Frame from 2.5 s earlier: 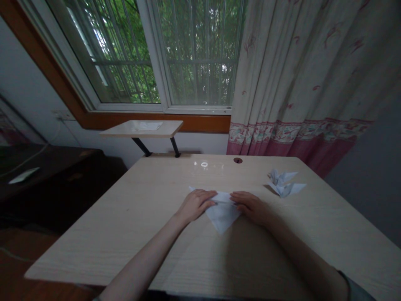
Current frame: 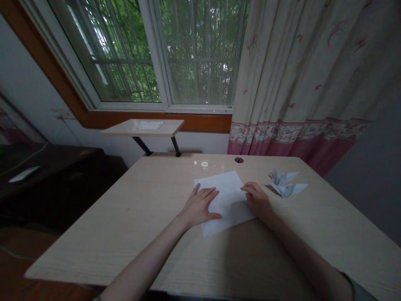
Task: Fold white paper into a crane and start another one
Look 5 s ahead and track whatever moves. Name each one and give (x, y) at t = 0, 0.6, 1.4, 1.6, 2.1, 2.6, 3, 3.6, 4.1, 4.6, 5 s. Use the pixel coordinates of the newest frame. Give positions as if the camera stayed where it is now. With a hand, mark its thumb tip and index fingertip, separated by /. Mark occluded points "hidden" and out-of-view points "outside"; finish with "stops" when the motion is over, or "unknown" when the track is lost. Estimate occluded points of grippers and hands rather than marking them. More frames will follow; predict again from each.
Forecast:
white square paper sheet: (224, 201) (225, 193) (223, 192) (223, 191) (220, 187) (220, 186) stops
left hand: (222, 218)/(220, 193) (212, 200)/(217, 192) (222, 210)/(227, 201) (222, 208)/(225, 199) (216, 202)/(215, 192) (211, 199)/(214, 192) (219, 208)/(219, 195) (218, 202)/(219, 201) (217, 198)/(218, 199) (219, 202)/(219, 198) (216, 203)/(218, 190)
right hand: (250, 194)/(241, 190) (247, 198)/(238, 196) (241, 196)/(236, 188) (240, 197)/(235, 189) (239, 201)/(229, 195) (238, 210)/(228, 200) (238, 209)/(231, 200) (236, 212)/(230, 204) (240, 196)/(238, 193) (241, 197)/(247, 186) (242, 194)/(242, 189)

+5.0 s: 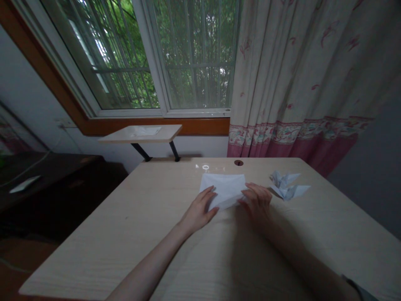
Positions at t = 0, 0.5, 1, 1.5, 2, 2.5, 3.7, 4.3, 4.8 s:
left hand: (216, 208)/(218, 194) (215, 206)/(217, 200) (217, 209)/(217, 199) (222, 219)/(222, 208) (226, 219)/(226, 214) (228, 220)/(231, 208) (228, 228)/(233, 213) (228, 230)/(233, 209) (226, 222)/(230, 207)
right hand: (242, 199)/(242, 193) (240, 198)/(234, 191) (238, 200)/(235, 187) (237, 202)/(238, 185) (239, 199)/(244, 181) (240, 202)/(242, 182) (242, 196)/(245, 178) (241, 197)/(241, 181) (243, 199)/(239, 188)

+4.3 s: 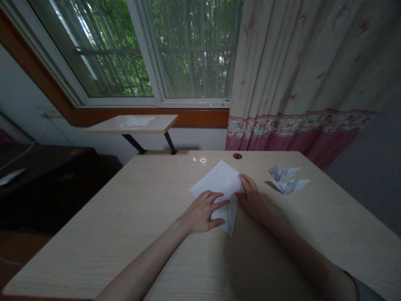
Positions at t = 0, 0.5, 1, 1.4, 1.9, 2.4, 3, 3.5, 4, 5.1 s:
left hand: (225, 223)/(231, 203) (224, 215)/(228, 201) stops
right hand: (238, 191)/(239, 174) (241, 192)/(238, 182) (239, 194)/(240, 199) (239, 195)/(240, 199) (238, 198)/(240, 201) (236, 203)/(237, 205) (234, 212)/(236, 218) (232, 222)/(237, 227) (233, 228)/(239, 232) (236, 203)/(230, 200)

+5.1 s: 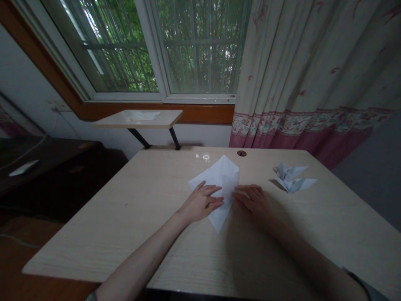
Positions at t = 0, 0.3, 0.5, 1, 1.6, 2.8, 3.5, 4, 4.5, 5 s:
white square paper sheet: (221, 186) (221, 186) (221, 186) (222, 184) (221, 182) (221, 179) (222, 179) (225, 182) (228, 186) (233, 190)
left hand: (221, 204)/(225, 201) (223, 209)/(229, 204) (224, 214)/(230, 205) (226, 225)/(231, 202) (225, 209)/(222, 208) (220, 201)/(230, 196) (220, 202)/(229, 195) (218, 199)/(227, 195) (216, 198)/(223, 195) (215, 202)/(226, 202)
right hand: (239, 199)/(233, 197) (238, 197)/(229, 191) (236, 197)/(230, 190) (244, 191)/(240, 194) (243, 189)/(243, 195) (243, 191)/(242, 192) (240, 196)/(234, 194) (236, 204)/(232, 203) (236, 207)/(229, 200) (237, 208)/(232, 206)

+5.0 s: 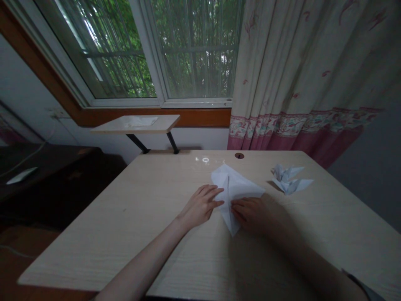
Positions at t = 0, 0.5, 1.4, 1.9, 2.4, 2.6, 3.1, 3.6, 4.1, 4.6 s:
left hand: (213, 205)/(225, 205) (212, 205)/(226, 204) (213, 207)/(226, 207) (214, 209)/(225, 210) (216, 207)/(219, 208) (215, 201)/(216, 201) (215, 199)/(212, 200) (215, 202)/(211, 198) (217, 207)/(212, 199) (220, 215)/(216, 188)
right hand: (236, 210)/(231, 209) (235, 203)/(233, 207) (232, 197)/(234, 201) (231, 197)/(233, 201) (229, 198)/(233, 200) stops

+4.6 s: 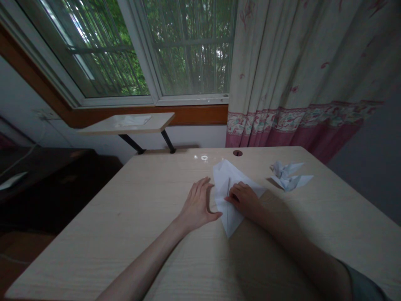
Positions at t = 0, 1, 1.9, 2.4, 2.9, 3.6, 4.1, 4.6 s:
white square paper sheet: (231, 191) (230, 192) (230, 192) (230, 192) (228, 191) (226, 190) (226, 190) (222, 189)
left hand: (219, 215)/(214, 187) (224, 233)/(221, 186) (225, 230)/(221, 185) (215, 198)/(214, 179) (213, 197)/(217, 186) (218, 204)/(219, 205) (222, 212)/(226, 207) (225, 219)/(227, 201)
right hand: (226, 197)/(231, 198) (227, 198)/(224, 188) (226, 197)/(224, 190) (225, 200)/(219, 193) (227, 201)/(220, 194) (228, 200)/(220, 194) (230, 196)/(223, 192) (239, 192)/(230, 187)

